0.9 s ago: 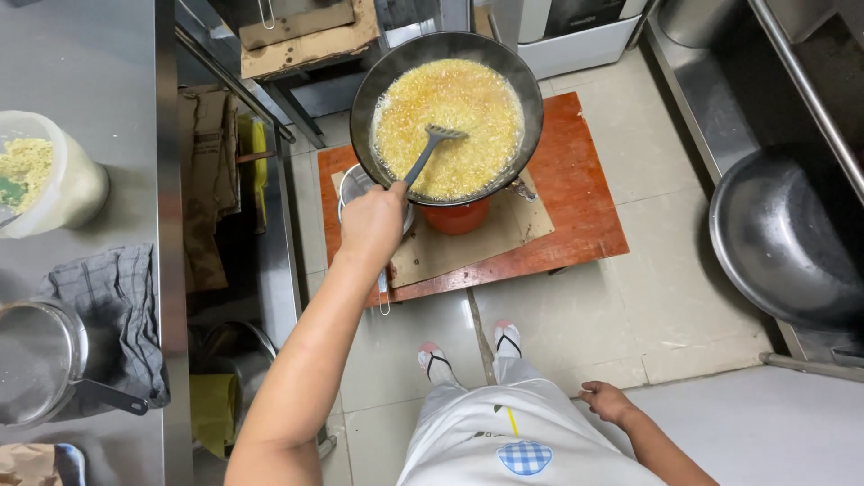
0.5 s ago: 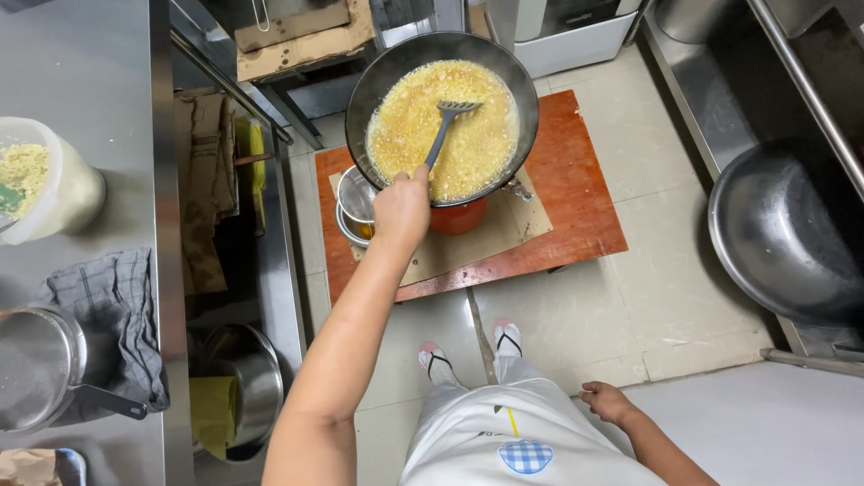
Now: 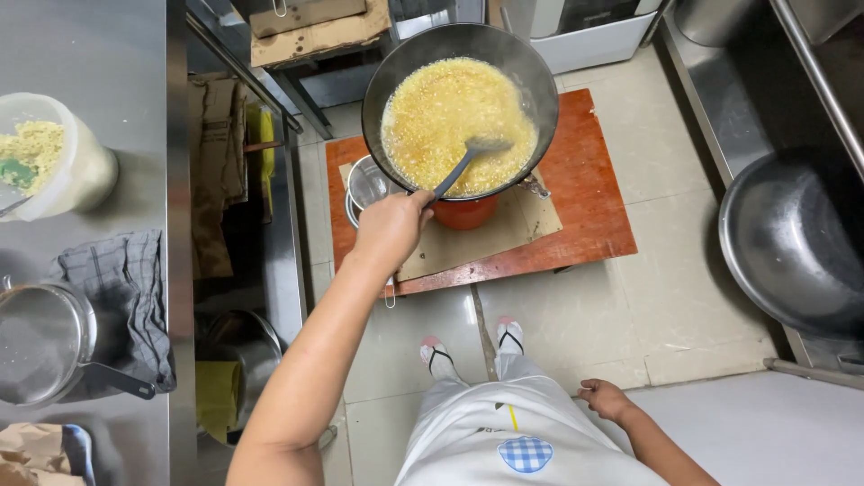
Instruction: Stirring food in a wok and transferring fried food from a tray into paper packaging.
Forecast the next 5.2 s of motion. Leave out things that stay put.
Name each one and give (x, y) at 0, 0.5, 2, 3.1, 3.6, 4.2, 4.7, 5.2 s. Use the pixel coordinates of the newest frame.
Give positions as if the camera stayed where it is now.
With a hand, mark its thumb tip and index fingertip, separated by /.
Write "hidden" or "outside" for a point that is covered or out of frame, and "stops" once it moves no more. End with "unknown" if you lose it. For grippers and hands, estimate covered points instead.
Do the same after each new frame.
gray slotted spatula: (460, 166) (407, 179) (424, 146) (405, 196) (437, 146) (456, 146) (440, 182) (396, 193)
left hand: (426, 210)/(429, 198) (348, 220)/(369, 207) (384, 208)/(400, 184) (342, 242)/(373, 227) (390, 205)/(409, 192) (425, 195)/(429, 190) (366, 229)/(408, 209) (330, 216)/(360, 212)

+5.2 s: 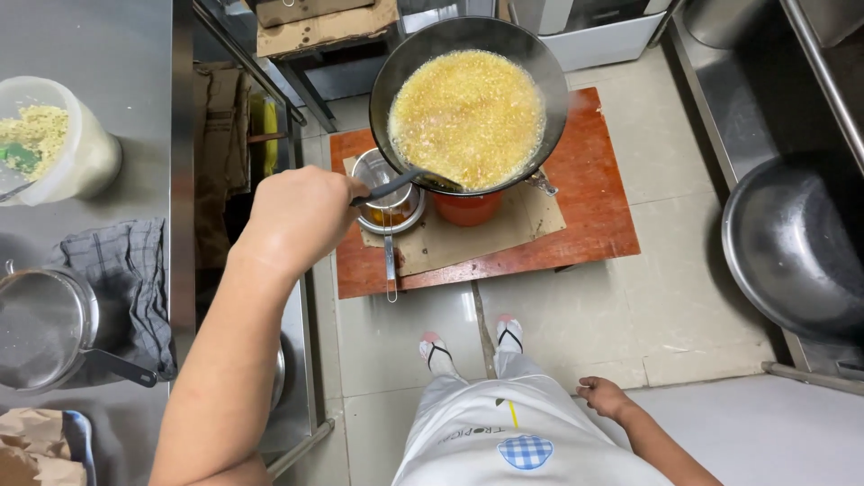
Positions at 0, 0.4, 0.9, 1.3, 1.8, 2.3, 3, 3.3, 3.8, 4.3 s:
gray slotted spatula: (402, 181) (441, 179) (463, 138) (432, 126) (405, 152) (401, 175) (431, 140) (444, 123) (463, 143) (440, 180)
left hand: (336, 202)/(365, 200) (374, 220)/(405, 212) (437, 181)/(436, 172) (395, 183)/(407, 161) (369, 214)/(382, 193) (336, 220)/(360, 217) (389, 193)/(403, 183) (413, 175)/(420, 162) (428, 194)/(435, 189) (376, 226)/(402, 219)

